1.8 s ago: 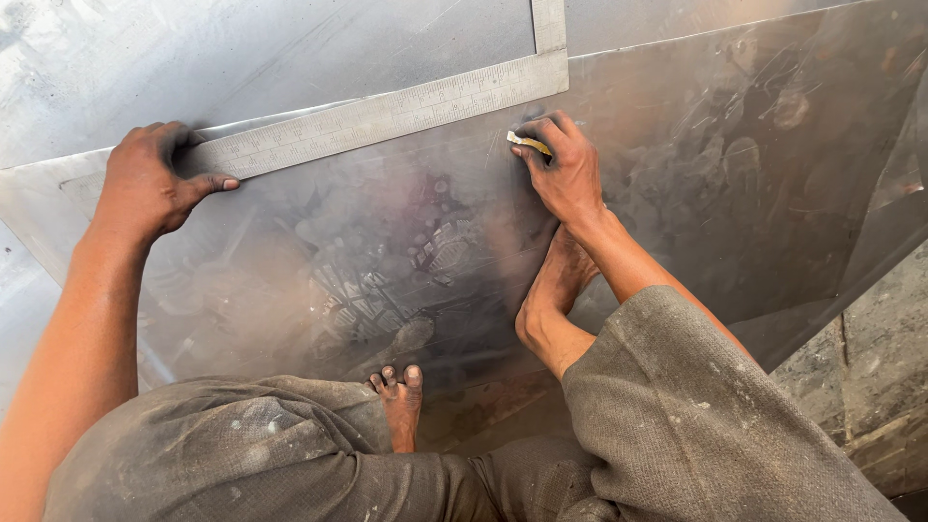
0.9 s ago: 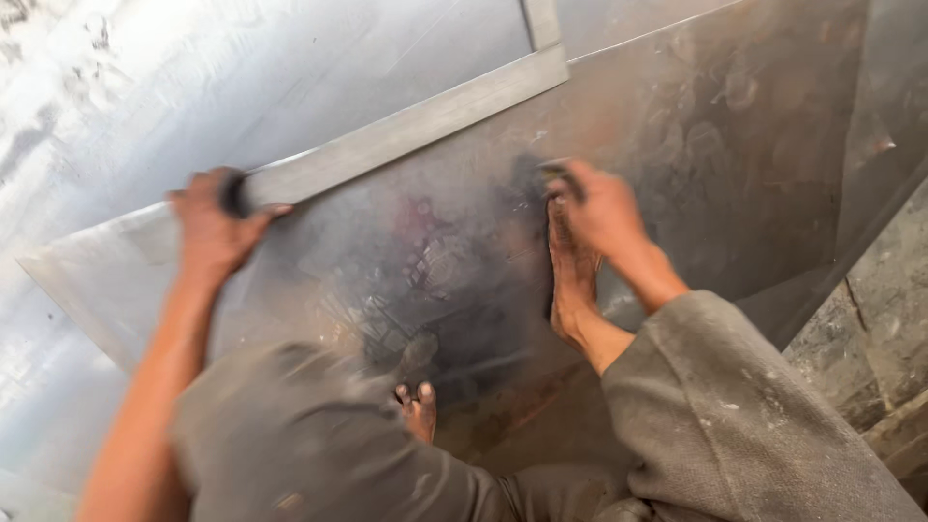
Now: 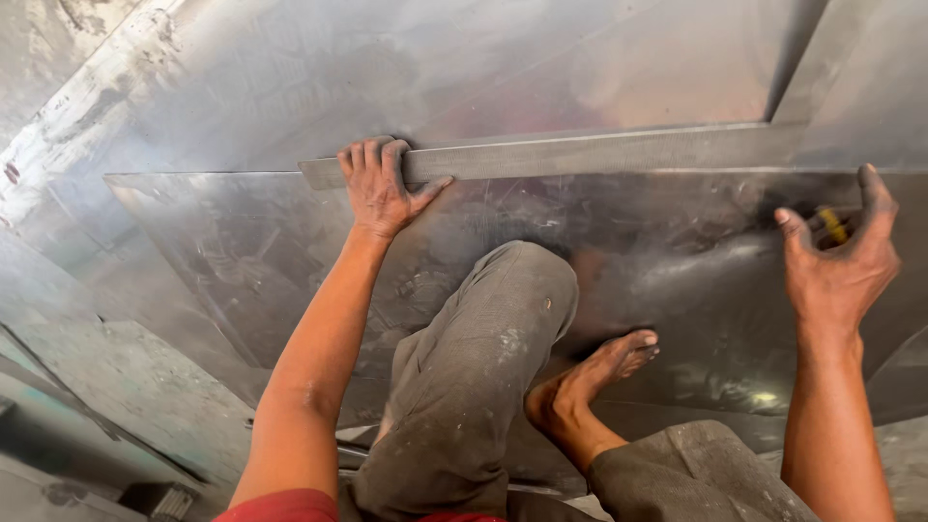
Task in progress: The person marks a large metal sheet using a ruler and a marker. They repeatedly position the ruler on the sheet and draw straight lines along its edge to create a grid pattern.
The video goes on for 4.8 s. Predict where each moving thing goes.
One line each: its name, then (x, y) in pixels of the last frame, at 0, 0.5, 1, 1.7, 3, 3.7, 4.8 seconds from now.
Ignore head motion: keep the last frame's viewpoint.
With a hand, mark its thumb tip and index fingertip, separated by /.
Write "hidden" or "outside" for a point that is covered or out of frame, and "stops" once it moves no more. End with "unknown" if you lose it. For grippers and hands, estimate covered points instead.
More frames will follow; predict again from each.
L-shaped steel ruler: (551, 155) (542, 148) (648, 181) (662, 162) (692, 140) (688, 133) (696, 143)
small yellow marker: (832, 225) (853, 88) outside hidden outside outside outside
left hand: (450, 181)/(403, 149) (441, 185)/(391, 138) (519, 184)/(471, 171) (464, 183)/(427, 133) (600, 182)/(575, 134) (596, 173)/(565, 138) (606, 181)/(584, 134)
right hand: (784, 218)/(863, 185) (784, 106)/(854, 74) (912, 178)/outside (841, 209)/(912, 177) outside outside outside

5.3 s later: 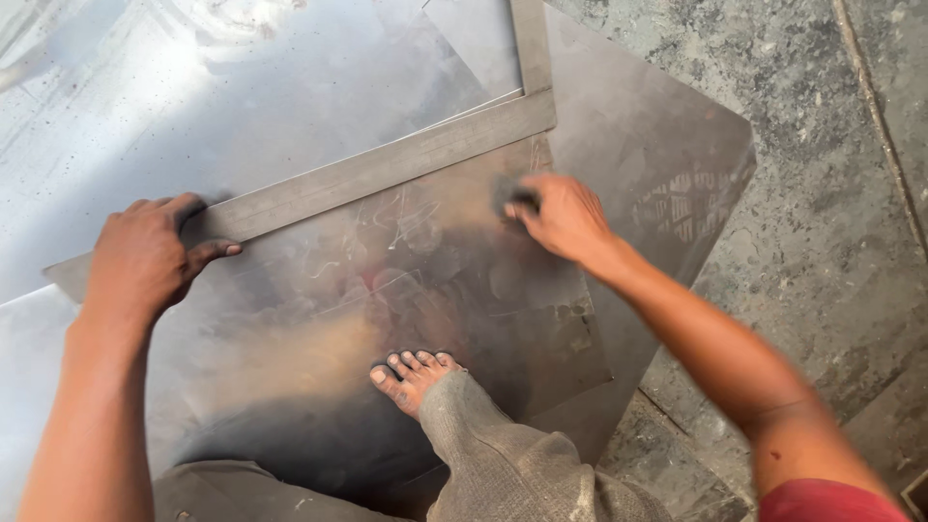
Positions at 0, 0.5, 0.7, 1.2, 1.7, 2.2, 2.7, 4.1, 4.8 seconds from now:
L-shaped steel ruler: (316, 190) (334, 199) (332, 198) (328, 198) (329, 189) (320, 196) (316, 199) (336, 185) (329, 204)
small yellow marker: (519, 199) hidden hidden hidden (140, 317) (138, 305) (141, 298) hidden (557, 63)
left hand: (241, 249)/(197, 211) (200, 283)/(153, 245) (195, 283)/(152, 246) (213, 276)/(174, 229) (230, 197)/(227, 197) (245, 202)/(229, 200) (243, 199)/(226, 195) (235, 184)/(227, 179) (220, 282)/(186, 264)
right hand: (511, 207)/(523, 198) (475, 193)/(481, 195) (471, 193)/(477, 194) (478, 189)/(487, 166) (153, 321)/(136, 311) (146, 314)/(131, 301) (158, 309)/(154, 300) (308, 394)/(290, 380) (514, 92)/(548, 25)

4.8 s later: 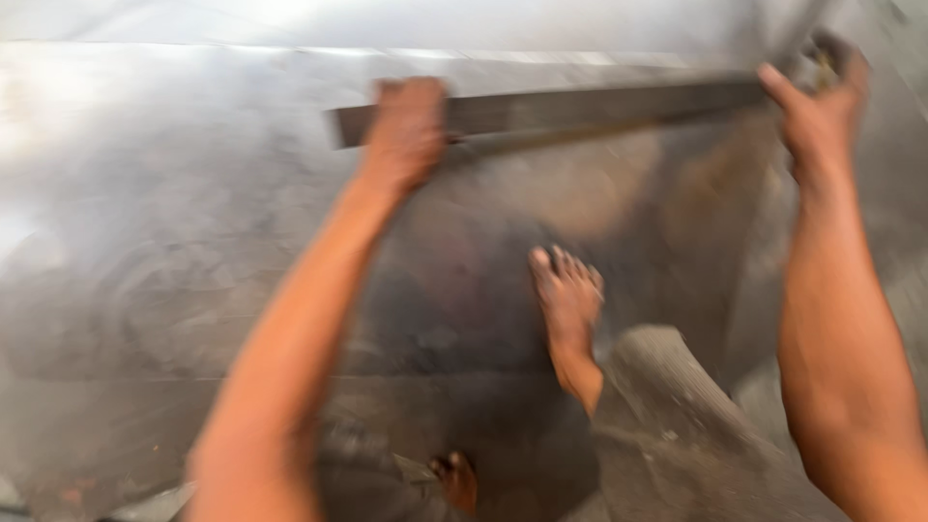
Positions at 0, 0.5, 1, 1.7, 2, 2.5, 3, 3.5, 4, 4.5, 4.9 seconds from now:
L-shaped steel ruler: (566, 107) (530, 277) (543, 274) (542, 273) (543, 275) (545, 274) (611, 231) (682, 229) (692, 236) stops
small yellow marker: (824, 67) (814, 300) (769, 320) (733, 333) (725, 331) (708, 317) (725, 359) hidden hidden hidden hidden
left hand: (454, 129)/(436, 103) (436, 298)/(413, 264) (466, 291)/(446, 259) (446, 297)/(421, 261) (445, 297)/(429, 259) (443, 299)/(421, 261) (505, 328)/(475, 328) (676, 309)/(648, 294) (722, 189)/(706, 139) (715, 184)/(708, 132) (715, 185)/(711, 133)
right hand: (770, 79)/(831, 33) (811, 296)/(828, 285) (759, 318)/(768, 303) (722, 332)/(731, 323) (715, 332)/(725, 322) (711, 324)/(715, 319) (730, 369)/(725, 351) (645, 378)/(685, 362) (641, 367)/(678, 357) stops

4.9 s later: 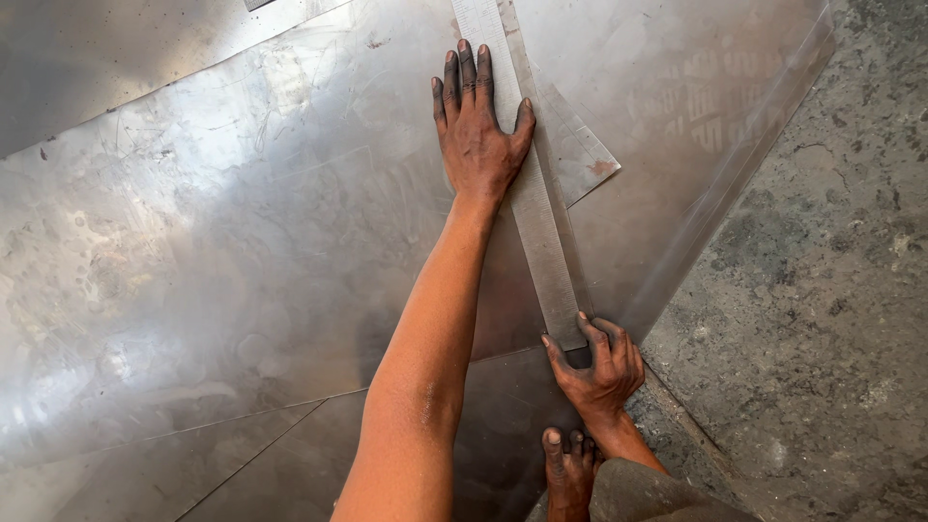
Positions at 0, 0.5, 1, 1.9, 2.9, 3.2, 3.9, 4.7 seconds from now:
L-shaped steel ruler: (525, 171) (530, 182) (530, 179) (537, 187) stops
small yellow marker: hidden hidden hidden (689, 165) (640, 108) (605, 31) outside hidden
right hand: (546, 340)/(581, 318) (548, 342)/(586, 318) (550, 342)/(587, 320) (685, 185)/(690, 151) (649, 129)/(640, 114) (608, 54)/(604, 32) (523, 9)/outside (600, 337)/(586, 300)

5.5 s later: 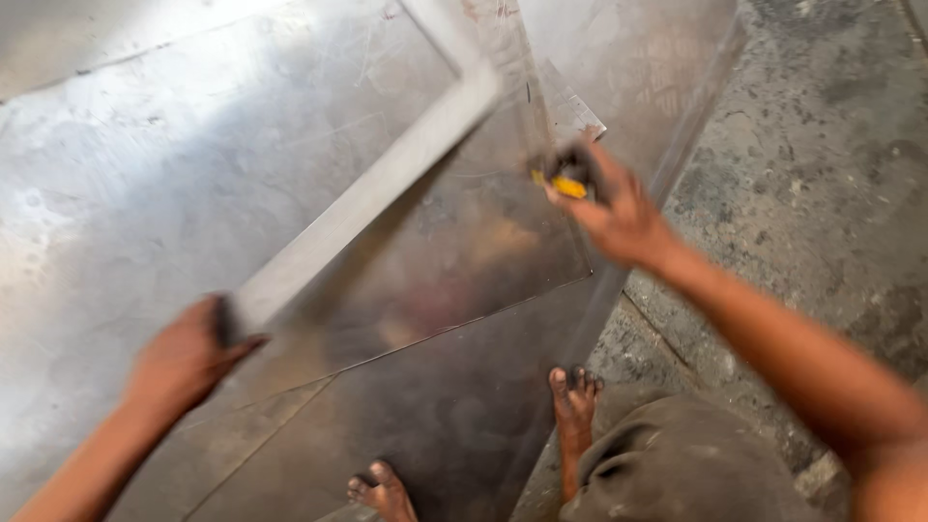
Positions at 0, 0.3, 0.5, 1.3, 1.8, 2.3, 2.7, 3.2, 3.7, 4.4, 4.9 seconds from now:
L-shaped steel ruler: (370, 196) (358, 255) (376, 248) (398, 234) (406, 233) (419, 216) (422, 221) (412, 225) stops
small yellow marker: (563, 184) (526, 80) (508, 194) hidden hidden (247, 319) (258, 310) (247, 315) (223, 320) (231, 319) (236, 319)
left hand: (262, 339)/(214, 299) (231, 339)/(196, 305) (263, 311)/(244, 281) (273, 302)/(243, 270) (284, 300)/(254, 269) (292, 238)/(292, 237) (301, 242)/(291, 240) (298, 251)/(285, 249) (299, 253)/(288, 250) (296, 250)/(285, 245) (295, 241)/(289, 241)
right hand: (554, 190)/(557, 184) (518, 85)/(526, 75) (492, 180)/(508, 184) (506, 213)/(524, 188) (512, 212)/(529, 190) (256, 327)/(249, 315) (259, 317)/(254, 306) (247, 322)/(244, 310) (231, 325)/(226, 318) (252, 353)/(252, 353) (239, 325)/(233, 317)

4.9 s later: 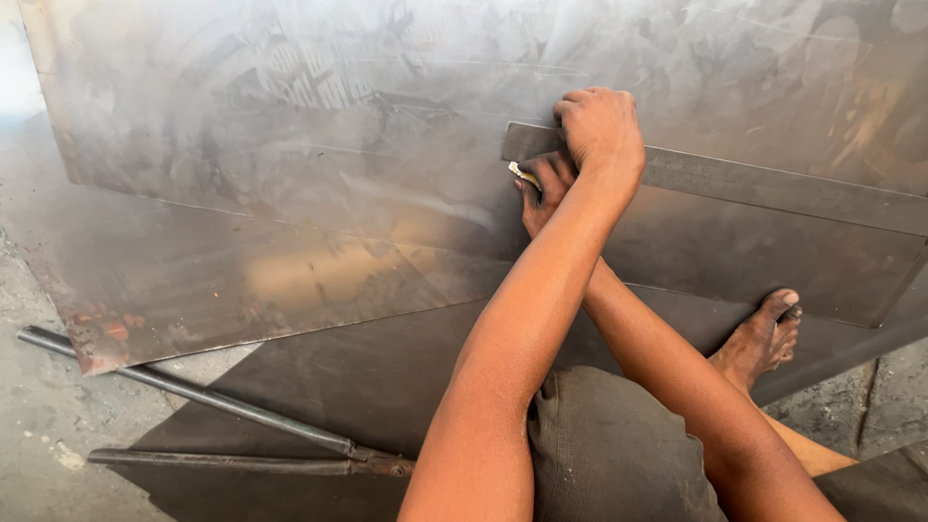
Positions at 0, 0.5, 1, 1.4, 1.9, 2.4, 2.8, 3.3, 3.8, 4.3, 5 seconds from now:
L-shaped steel ruler: (732, 181) (732, 180) (730, 179) (729, 176) (566, 156) (506, 47) outside outside (519, 75) (517, 79) (509, 91)
small yellow marker: (523, 174) (534, 199) (544, 221) (615, 209) (715, 191) hidden hidden hidden hidden hidden hidden
left hand: (603, 125)/(593, 121) (618, 108)/(604, 112) (607, 131)/(601, 125) (598, 114)/(596, 114) (441, 221)/(405, 193) (467, 149)/(432, 127) (437, 77)/(404, 4) (438, 81)/(410, 10) (553, 21)/outside (558, 11)/outside (558, 11)/outside
right hand: (519, 181)/(525, 171) (497, 273)/(496, 262) (553, 244)/(561, 222) (592, 211)/(599, 206) (724, 190)/(731, 182) (562, 207)/(589, 177) (553, 230)/(580, 202) (559, 219)/(590, 190) (460, 251)/(509, 231) (451, 258)/(503, 236) (453, 260)/(497, 248)

